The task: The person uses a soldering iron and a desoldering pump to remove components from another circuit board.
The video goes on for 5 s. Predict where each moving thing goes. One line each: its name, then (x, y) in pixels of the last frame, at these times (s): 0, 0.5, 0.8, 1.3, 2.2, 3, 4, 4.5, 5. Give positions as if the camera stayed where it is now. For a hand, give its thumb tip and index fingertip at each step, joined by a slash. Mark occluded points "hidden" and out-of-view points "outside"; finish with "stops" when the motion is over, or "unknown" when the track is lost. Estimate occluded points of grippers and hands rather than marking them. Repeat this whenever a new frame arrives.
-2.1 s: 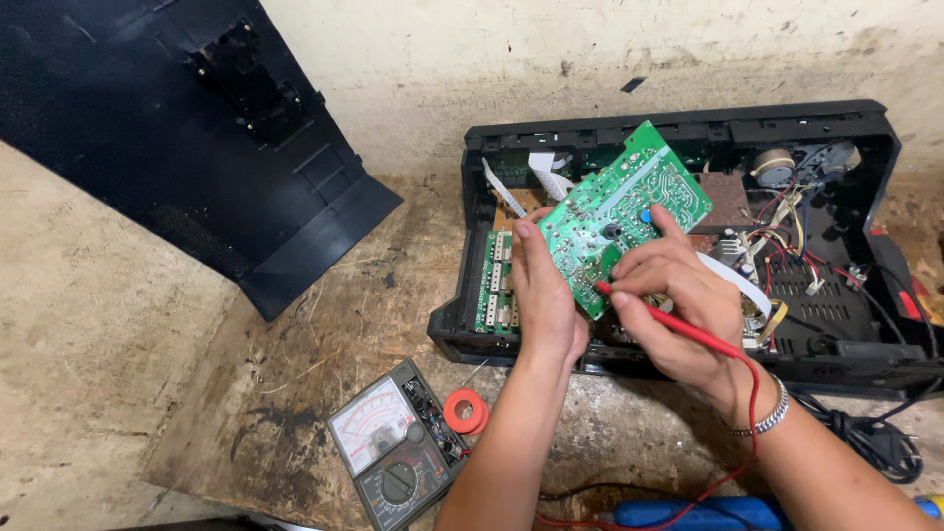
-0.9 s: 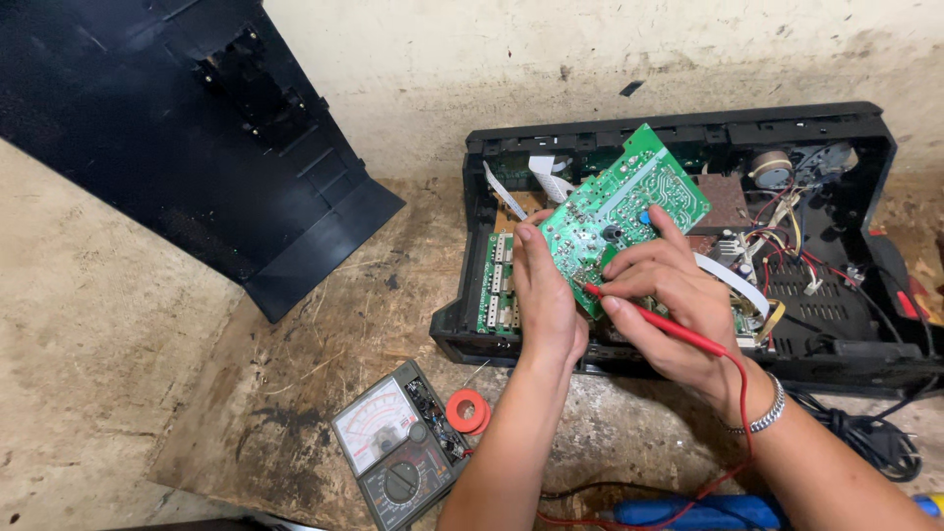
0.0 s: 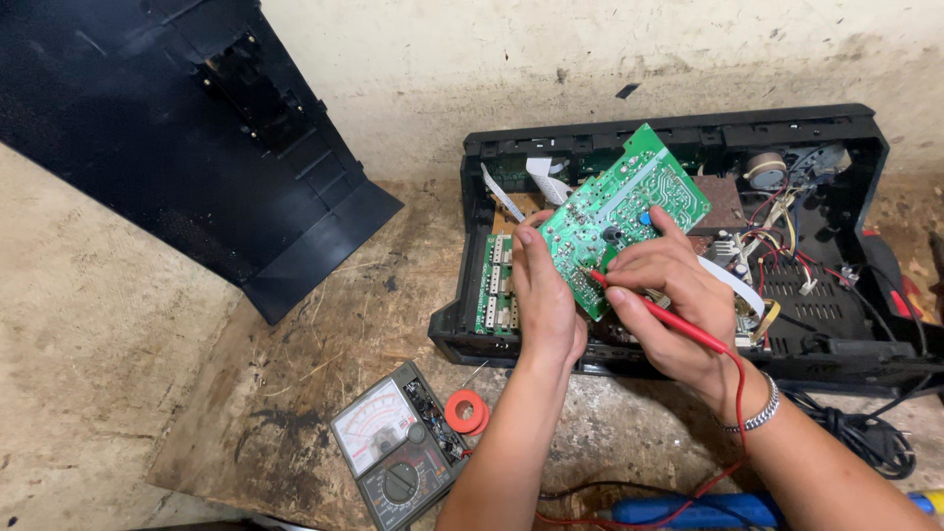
red multimeter probe: (658, 311) (639, 311) (634, 316) (645, 317) (651, 314) (645, 313) (790, 333) stops
left hand: (517, 234)/(551, 216) (518, 232)/(549, 216) (519, 231)/(550, 217) (517, 232)/(549, 218) (512, 231)/(547, 215) (513, 231)/(547, 217) (511, 224)/(543, 193) (513, 229)/(548, 200) (499, 236)/(548, 203)
right hand: (613, 289)/(613, 286) (600, 288)/(603, 289) (595, 302)/(595, 301) (608, 290)/(607, 295) (608, 294)/(607, 298) (606, 291)/(606, 294) (914, 336)/(860, 285) outside (943, 374)/outside

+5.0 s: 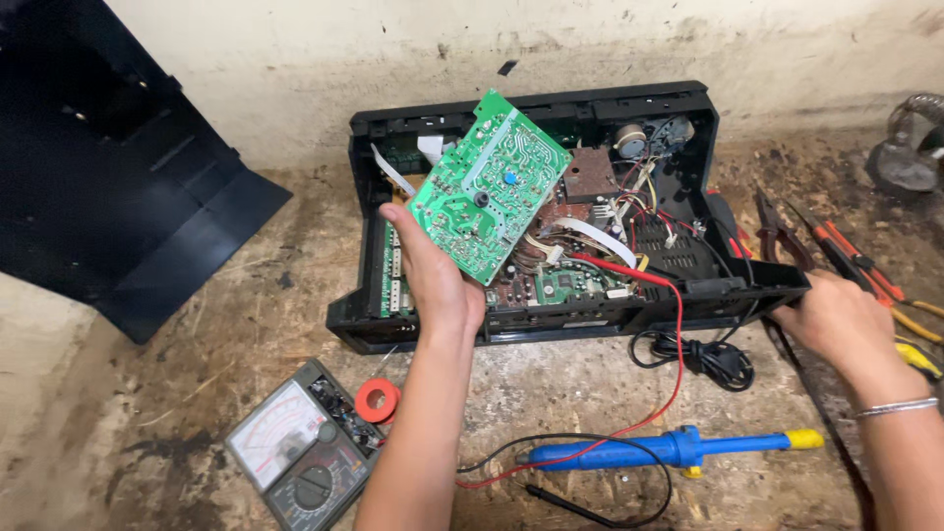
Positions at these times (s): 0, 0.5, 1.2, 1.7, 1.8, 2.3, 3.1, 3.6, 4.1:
brush with red-tipped yellow handle: hidden (786, 221) (566, 284) (617, 185) (595, 190) (631, 223) (633, 226) (555, 283) (560, 267)
left hand: (384, 213)/(435, 179) (399, 208)/(418, 194) (400, 208)/(434, 176) (400, 199)/(426, 173) (403, 195)/(428, 170) (389, 190)/(401, 182) (384, 163)/(400, 183) (413, 193)/(433, 178) (415, 201)/(436, 186)
right hand: (770, 304)/(793, 292) (736, 258)/(754, 232) (508, 289)/(499, 266) (599, 196)/(602, 201) (584, 200)/(591, 208) (565, 215)/(554, 204) (577, 211)/(565, 204) (508, 278)/(505, 248) (503, 271)/(503, 249)

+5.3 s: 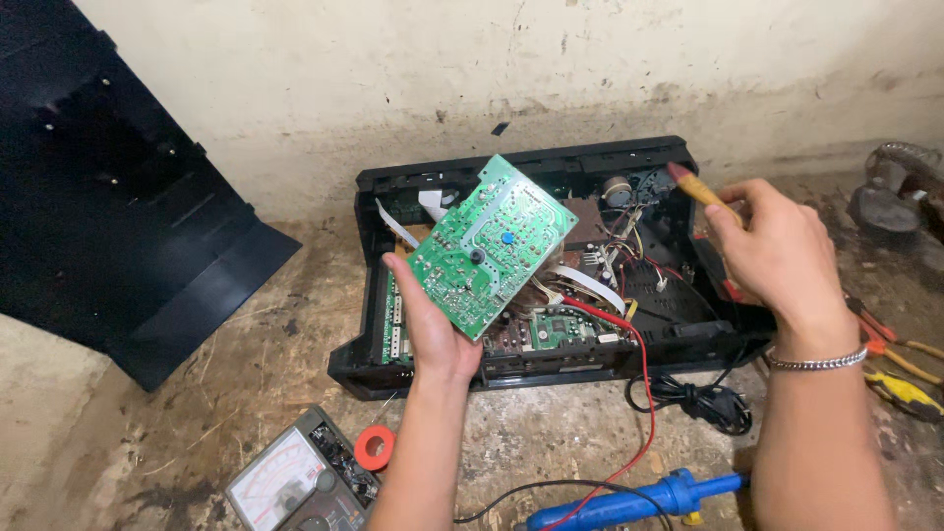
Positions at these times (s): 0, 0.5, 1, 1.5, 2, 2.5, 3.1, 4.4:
green circuit board: (490, 246) (530, 266) (544, 282) (550, 284) (549, 283) (547, 282) (534, 273) (525, 268)
brush with red-tipped yellow handle: (714, 205) (576, 296) (549, 352) (637, 304) (607, 310) (599, 315) (536, 308) (661, 270)
left hand: (390, 259)/(453, 225) (440, 252)/(473, 239) (461, 258)/(496, 251) (462, 256)/(501, 252) (460, 256)/(500, 253) (457, 255)/(500, 252) (437, 256)/(468, 241) (418, 257)/(438, 248)
right hand: (713, 205)/(724, 200) (537, 310)/(538, 291) (512, 357)/(503, 339) (567, 308)/(580, 286) (555, 316)/(560, 289) (549, 321)/(551, 296) (551, 335)/(555, 284) (594, 288)/(606, 251)

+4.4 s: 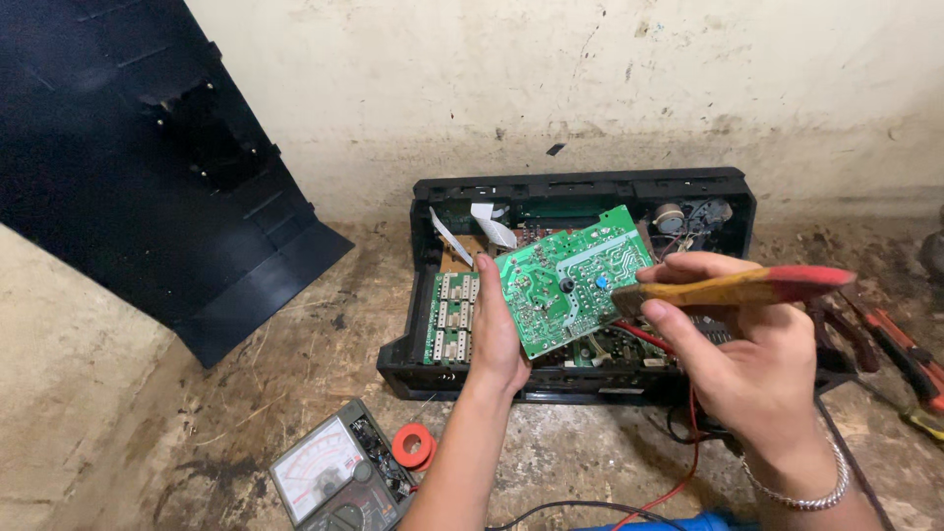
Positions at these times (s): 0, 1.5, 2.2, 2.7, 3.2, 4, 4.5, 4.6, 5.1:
green circuit board: (575, 282) (579, 284) (598, 292) (578, 281) (569, 278) (576, 283) (579, 283) (577, 282) (566, 297)
brush with red-tipped yellow handle: (723, 291) (658, 298) (599, 323) (773, 239) (817, 253) (810, 290) stops
left hand: (477, 261)/(490, 256) (485, 262)/(502, 253) (517, 271)/(550, 262) (470, 275)/(515, 256) (461, 278)/(509, 254) (473, 279)/(512, 256) (471, 286)/(495, 269) (469, 281)/(502, 264) (455, 281)/(519, 261)
right hand: (652, 303)/(667, 269) (626, 306)/(626, 289) (581, 343)/(577, 333) (772, 257)/(786, 236) (840, 253)/(850, 237) unknown

